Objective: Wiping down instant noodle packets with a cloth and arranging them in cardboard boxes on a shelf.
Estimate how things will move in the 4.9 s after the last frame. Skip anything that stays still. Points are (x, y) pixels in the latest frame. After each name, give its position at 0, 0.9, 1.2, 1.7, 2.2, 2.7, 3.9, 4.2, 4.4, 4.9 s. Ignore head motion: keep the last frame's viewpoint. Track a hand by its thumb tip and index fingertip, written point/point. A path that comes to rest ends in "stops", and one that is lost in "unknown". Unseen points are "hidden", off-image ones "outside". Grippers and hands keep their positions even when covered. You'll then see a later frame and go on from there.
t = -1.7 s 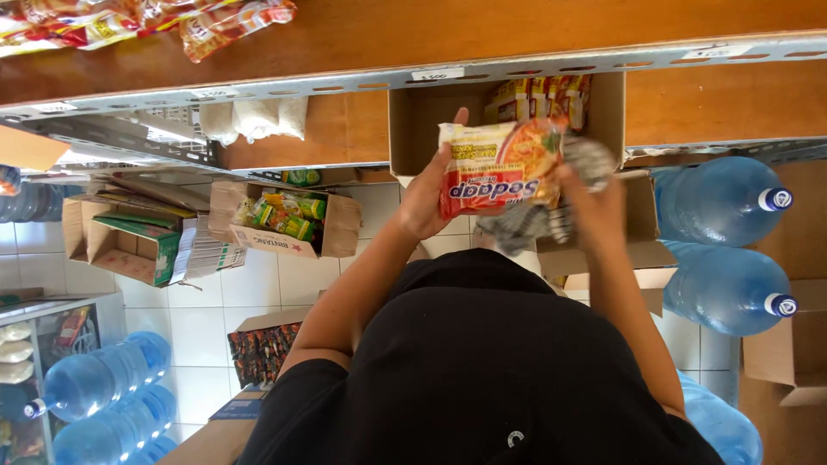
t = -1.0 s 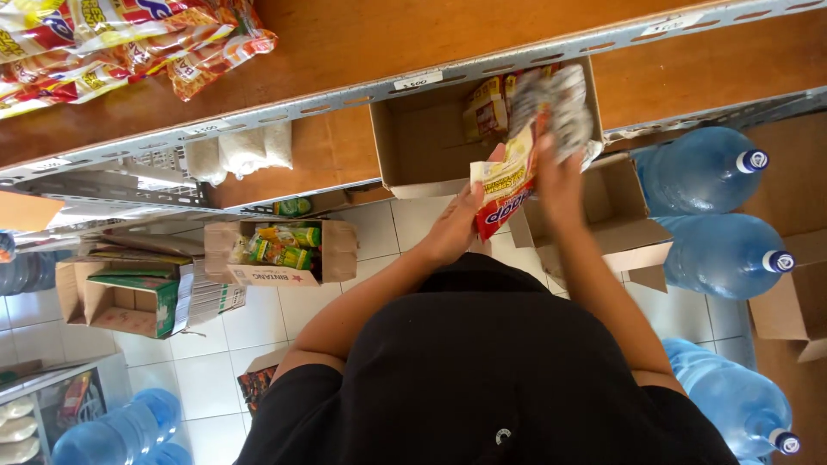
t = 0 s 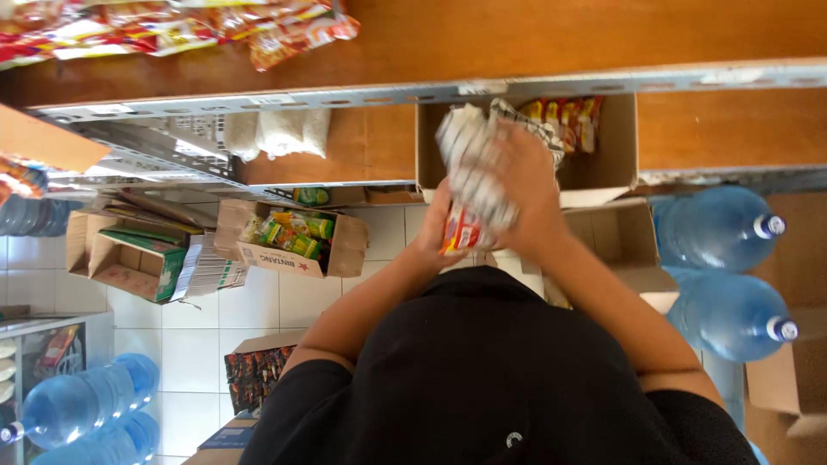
checkered cloth: (488, 158) (686, 175) (707, 186) (689, 192) (728, 223) (728, 231) (548, 168) (574, 141) (578, 193) (518, 228)
Mie Sedaap noodle packet: (465, 222) outside (396, 7) (397, 43) (429, 36) stops
Mie Sedaap noodle packet: hidden (510, 134) (510, 134) (510, 134) (551, 141) (501, 143) (548, 118) (520, 194) (531, 190) (500, 157)
left hand: (457, 179)/(491, 183) (461, 10)/outside outside (463, 65)/(422, 8) (560, 139)/(543, 126) (506, 129)/(505, 117) (497, 185)/(513, 169) (497, 180)/(526, 162) (482, 163)/(513, 140) (469, 161)/(515, 161)
right hand: (470, 205)/(462, 169) (692, 193)/(735, 187) (710, 201)/(757, 188) (697, 202)/(727, 184) (728, 235)/(767, 215) (731, 246)/(754, 231) (489, 211)/(501, 161) (563, 154)/(585, 124) (598, 165)/(581, 157) (517, 226)/(522, 201)

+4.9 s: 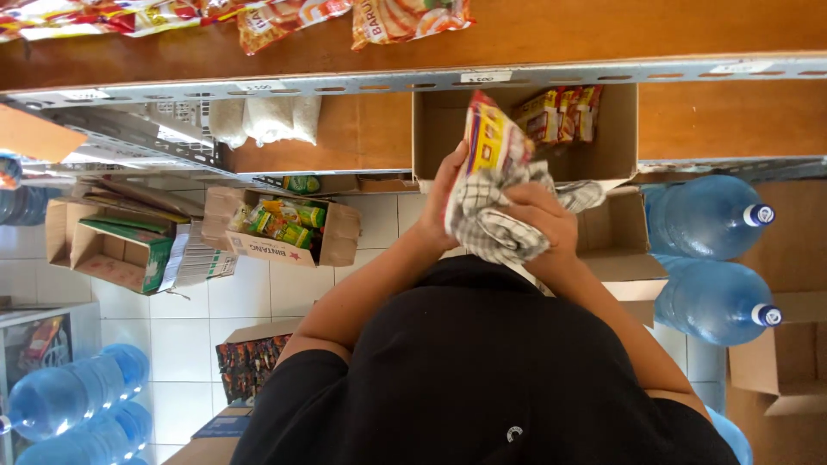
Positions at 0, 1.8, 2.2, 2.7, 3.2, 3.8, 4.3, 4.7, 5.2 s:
checkered cloth: (507, 217) (721, 210) (780, 254) (812, 246) (556, 226) (584, 217) (549, 154) (587, 150) (541, 188)
Mie Sedaap noodle packet: (488, 145) hidden outside stops
Mie Sedaap noodle packet: hidden (539, 107) (586, 111) (514, 127) (537, 153) (541, 168) (546, 104) (538, 164) (476, 144)
right hand: (506, 215)/(511, 189) (822, 226)/outside outside outside (599, 175)/(570, 173) (576, 191)/(579, 162) (483, 203)/(489, 157) (595, 134)/(574, 126) (517, 226)/(531, 193)

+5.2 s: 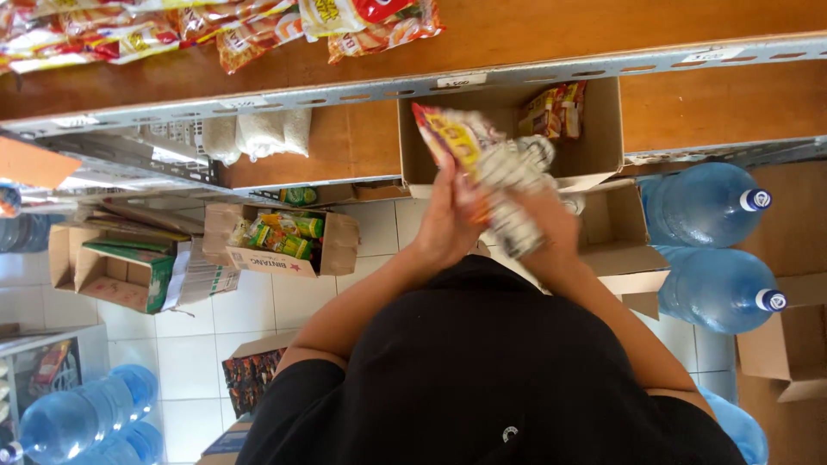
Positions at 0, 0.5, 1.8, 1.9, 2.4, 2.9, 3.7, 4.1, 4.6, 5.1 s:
checkered cloth: (519, 187) (464, 205) (733, 212) (743, 210) (769, 247) (651, 224) (564, 253) (561, 257) (560, 263) (566, 188)
Mie Sedaap noodle packet: (455, 149) (439, 121) outside outside stops
Mie Sedaap noodle packet: hidden hidden (567, 104) (567, 104) (546, 124) (553, 138) (568, 196) (558, 202) (542, 202) (515, 131)
left hand: (441, 160)/(486, 153) (428, 185)/(452, 147) unknown
right hand: (499, 226)/(510, 193) (440, 263)/(422, 241) outside outside outside (694, 200)/(670, 190) (573, 206)/(576, 171) (562, 212)/(562, 177) (559, 209)/(557, 179) (510, 204)/(505, 172)

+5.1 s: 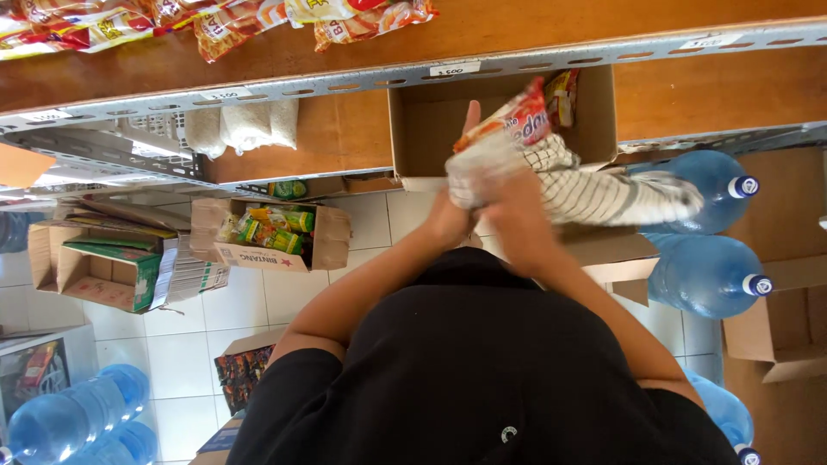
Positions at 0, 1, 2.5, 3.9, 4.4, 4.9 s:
checkered cloth: (562, 185) (480, 199) (766, 205) (594, 231) (572, 227) (554, 235)
Mie Sedaap noodle packet: (510, 127) (435, 171) hidden hidden hidden hidden
Mie Sedaap noodle packet: (562, 98) (562, 98) (562, 98) (555, 154) (542, 179) (543, 176)
left hand: (479, 167)/(468, 113) (414, 159)/(447, 145) (540, 88)/(532, 93) (521, 151)/(539, 141) (500, 148)/(516, 132) (492, 161)/(500, 126)
right hand: (505, 201)/(501, 169) (466, 223)/(469, 194) (815, 204)/outside (633, 175)/(606, 170) (562, 186)/(572, 163) (568, 176)/(572, 159)

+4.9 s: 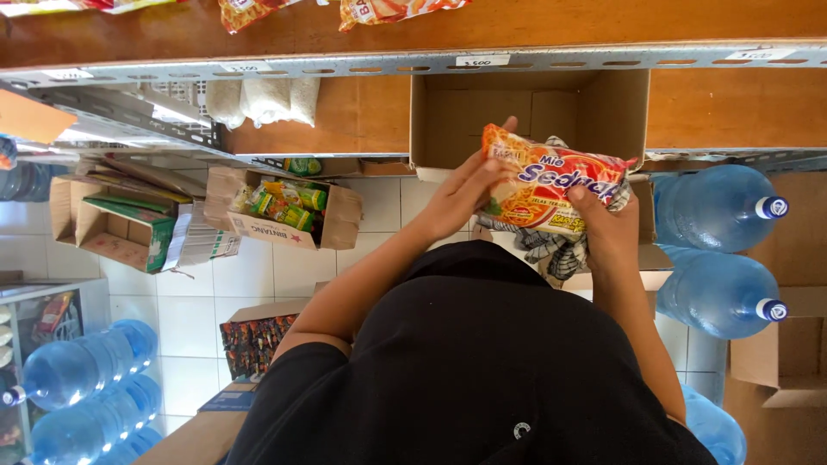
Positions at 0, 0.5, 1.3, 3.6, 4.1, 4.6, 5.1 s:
checkered cloth: (556, 245) (639, 160) (609, 217) (724, 235) (629, 201) (598, 198) (633, 194)
Indomie cardboard box: (530, 123) (530, 123) (530, 123) (530, 123) (504, 112) (514, 127) (503, 132)
Mie Sedaap noodle packet: (553, 183) (524, 146) (558, 173) hidden hidden hidden hidden
left hand: (499, 166)/(512, 130) (476, 149)/(508, 138) (467, 144)/(500, 114) unknown
right hand: (576, 187)/(582, 169) (645, 168)/(662, 133) (610, 184)/(675, 132) outside (607, 135)/(628, 128) (618, 153)/(629, 130) (653, 156)/(664, 140)

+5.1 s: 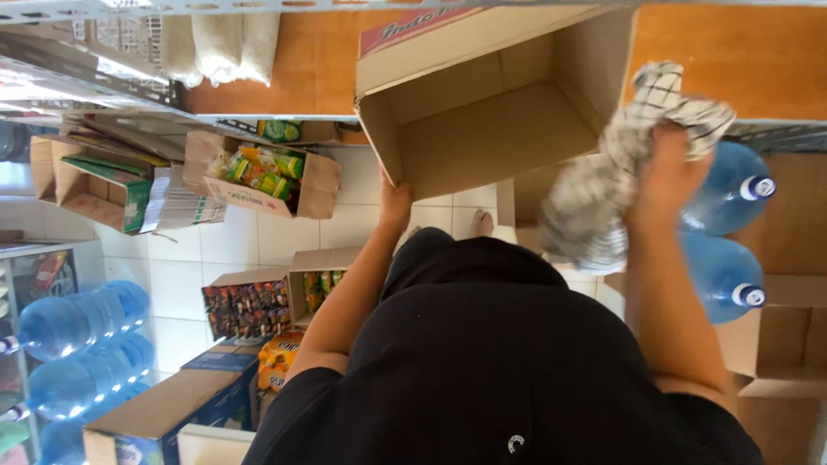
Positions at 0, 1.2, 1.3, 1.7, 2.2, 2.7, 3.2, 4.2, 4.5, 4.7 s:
checkered cloth: (620, 174) (518, 157) (499, 160) (565, 233) (592, 176) (522, 209) (445, 202) (449, 152) (469, 158) (464, 170)
Indomie cardboard box: (491, 103) (548, 118) (542, 123) (555, 140) (540, 144) (498, 130) (476, 114) (530, 140) (531, 148) (518, 139)
left hand: (408, 182)/(390, 152) (418, 177)/(408, 133) (419, 177)/(415, 128) (423, 176)/(416, 134) (402, 185)/(402, 152) (371, 102)/(381, 67) (412, 157)/(394, 105) (420, 179)/(417, 126) (423, 172)/(422, 121) (419, 161)/(417, 109)
right hand: (644, 132)/(658, 115) (424, 148)/(421, 133) (426, 162)/(422, 145) (498, 172)/(498, 155) (469, 209)/(469, 180) (497, 248)/(495, 224) (438, 201)/(444, 183) (459, 174)/(453, 151) (475, 166)/(478, 159) (429, 187)/(433, 171)

